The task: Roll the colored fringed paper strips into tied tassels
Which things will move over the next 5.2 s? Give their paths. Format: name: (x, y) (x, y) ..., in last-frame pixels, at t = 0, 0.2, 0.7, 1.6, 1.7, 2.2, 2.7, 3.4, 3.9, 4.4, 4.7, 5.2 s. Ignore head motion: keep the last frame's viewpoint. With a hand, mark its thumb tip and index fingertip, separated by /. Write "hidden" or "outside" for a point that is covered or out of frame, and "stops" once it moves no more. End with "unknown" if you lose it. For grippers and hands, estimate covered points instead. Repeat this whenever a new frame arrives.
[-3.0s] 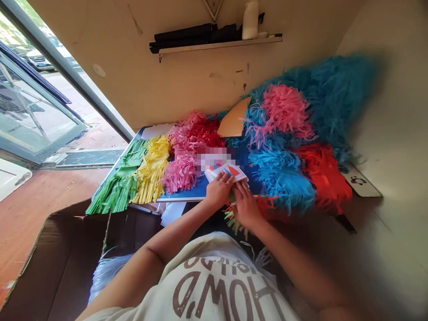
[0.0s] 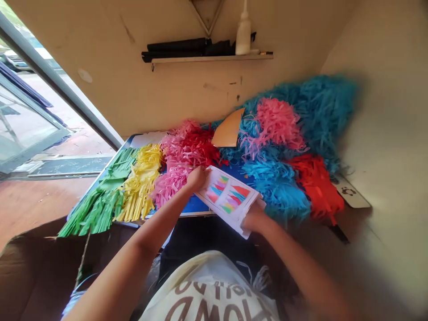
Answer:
white box with colorful tassel print: (227, 197) (227, 189) (236, 227) (206, 212) (204, 209) (204, 211) (207, 213) (207, 219) (213, 220) (208, 220) stops
left hand: (210, 168)/(206, 173) (198, 167)/(197, 175) (207, 183)/(205, 172) (195, 186)/(198, 189) (195, 187)/(198, 190) (205, 187)/(204, 193) (199, 190)/(201, 194) (190, 205)/(195, 192) (201, 210)/(210, 200) (193, 205)/(198, 200) (189, 209)/(192, 201) (191, 203)/(190, 205)

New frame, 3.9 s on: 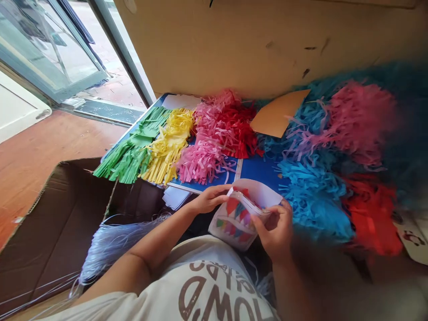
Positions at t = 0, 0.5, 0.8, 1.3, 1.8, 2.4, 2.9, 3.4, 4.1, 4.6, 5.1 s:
white box with colorful tassel print: (239, 217) (233, 213) (232, 213) (230, 212) (232, 210) (229, 208) (230, 213) (227, 218) (225, 222) (226, 217) (234, 217)
left hand: (229, 202)/(239, 193) (220, 192)/(224, 187) (215, 194)/(219, 187) (220, 191)/(218, 192) (226, 191)/(239, 190) (223, 192)/(238, 187) (235, 195)/(232, 190) (235, 198)/(234, 195) (239, 208)/(232, 195) (237, 203)/(243, 185) (248, 206)/(255, 194)
right hand: (253, 216)/(267, 211) (251, 215)/(275, 205) (249, 215)/(263, 209) (251, 203)/(256, 206) (252, 192)/(257, 191) (256, 196)/(247, 191) (248, 198)/(245, 191) (246, 204)/(239, 197) (241, 206)/(229, 200) (237, 212)/(245, 203) (247, 211)/(245, 203)

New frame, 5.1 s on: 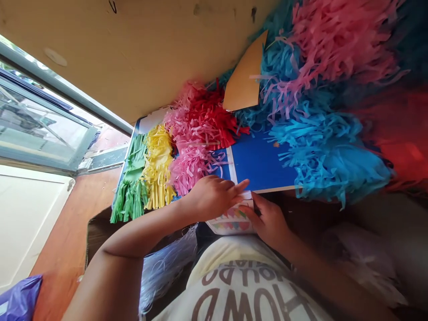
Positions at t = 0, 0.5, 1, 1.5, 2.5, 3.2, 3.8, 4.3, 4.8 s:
white box with colorful tassel print: (232, 218) (233, 218) (232, 224) (239, 223) (243, 216) (232, 216) (223, 215) (217, 210) (221, 227)
brown paper envelope: (244, 78) (244, 78) (244, 78) (244, 78) (244, 78) (244, 78) (244, 78) (239, 83) (240, 133)
left hand: (241, 201)/(247, 183) (242, 201)/(251, 189) (244, 212)/(249, 205) (241, 217)/(247, 208) (237, 221)/(243, 214) (228, 214)/(235, 207) (223, 199)/(231, 196) (217, 203)/(220, 198) (213, 228)/(215, 225)
right hand: (244, 206)/(242, 196) (243, 206)/(243, 196) (239, 214)/(239, 206) (238, 218)/(236, 205) (237, 225)/(234, 204) (246, 209)/(241, 199) (254, 116)/(258, 119) (246, 107)/(251, 95) (275, 134)/(285, 122)

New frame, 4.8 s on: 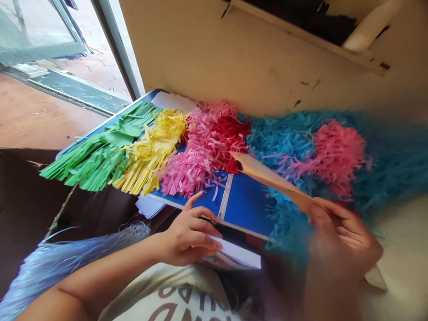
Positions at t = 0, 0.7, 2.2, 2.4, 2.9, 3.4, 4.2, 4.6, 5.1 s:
white box with colorful tassel print: (227, 256) outside (229, 287) (227, 285) (214, 260) (220, 226) (222, 242) (225, 244) (216, 259)
brown paper envelope: (274, 181) (258, 247) (241, 237) (241, 235) (242, 221) (254, 131) (258, 144) stops
left hand: (216, 253)/(222, 251) outside/(230, 319) (226, 274)/(234, 273) (226, 270)/(233, 270) (212, 243)/(219, 239) (212, 220)/(217, 216) (222, 235)/(227, 228) (223, 239)/(230, 234) (215, 246)/(220, 239)
right hand: (311, 204)/(317, 199) (298, 256)/(299, 253) (244, 233)/(244, 238) (243, 235)/(242, 240) (255, 223)/(260, 186) (271, 130)/(306, 113) (236, 238)/(266, 203) (245, 244)/(275, 202) (238, 243)/(266, 208)

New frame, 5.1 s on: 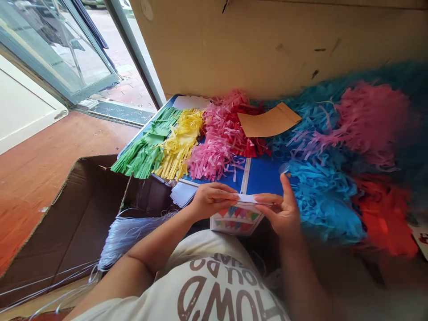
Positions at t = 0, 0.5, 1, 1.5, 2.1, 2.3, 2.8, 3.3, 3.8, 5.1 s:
white box with colorful tassel print: (239, 215) (241, 209) (240, 208) (253, 196) (264, 201) (265, 202) (255, 201) (238, 205) (238, 211) hidden
left hand: (237, 204)/(240, 199) (238, 201)/(247, 196) (236, 201)/(246, 196) (244, 203)/(252, 196) (254, 212)/(260, 205) (253, 212)/(263, 202) (245, 207)/(253, 203) (235, 205)/(245, 202) (239, 209)/(246, 201) unknown
right hand: (257, 204)/(282, 175) (257, 204)/(279, 177) (257, 203)/(279, 177) (270, 215)/(273, 215) (267, 203)/(267, 210) (267, 202)/(268, 210) (257, 203)/(260, 206) (241, 206)/(245, 196) (252, 210)/(250, 202) unknown

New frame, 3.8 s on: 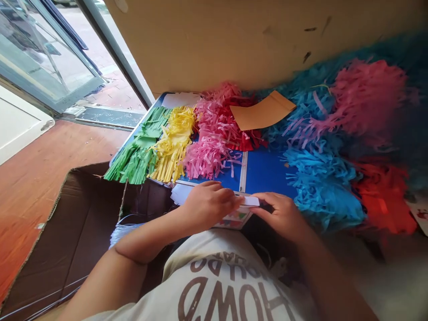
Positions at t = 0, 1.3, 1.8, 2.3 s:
white box with colorful tassel print: (237, 211) hidden (84, 209) hidden

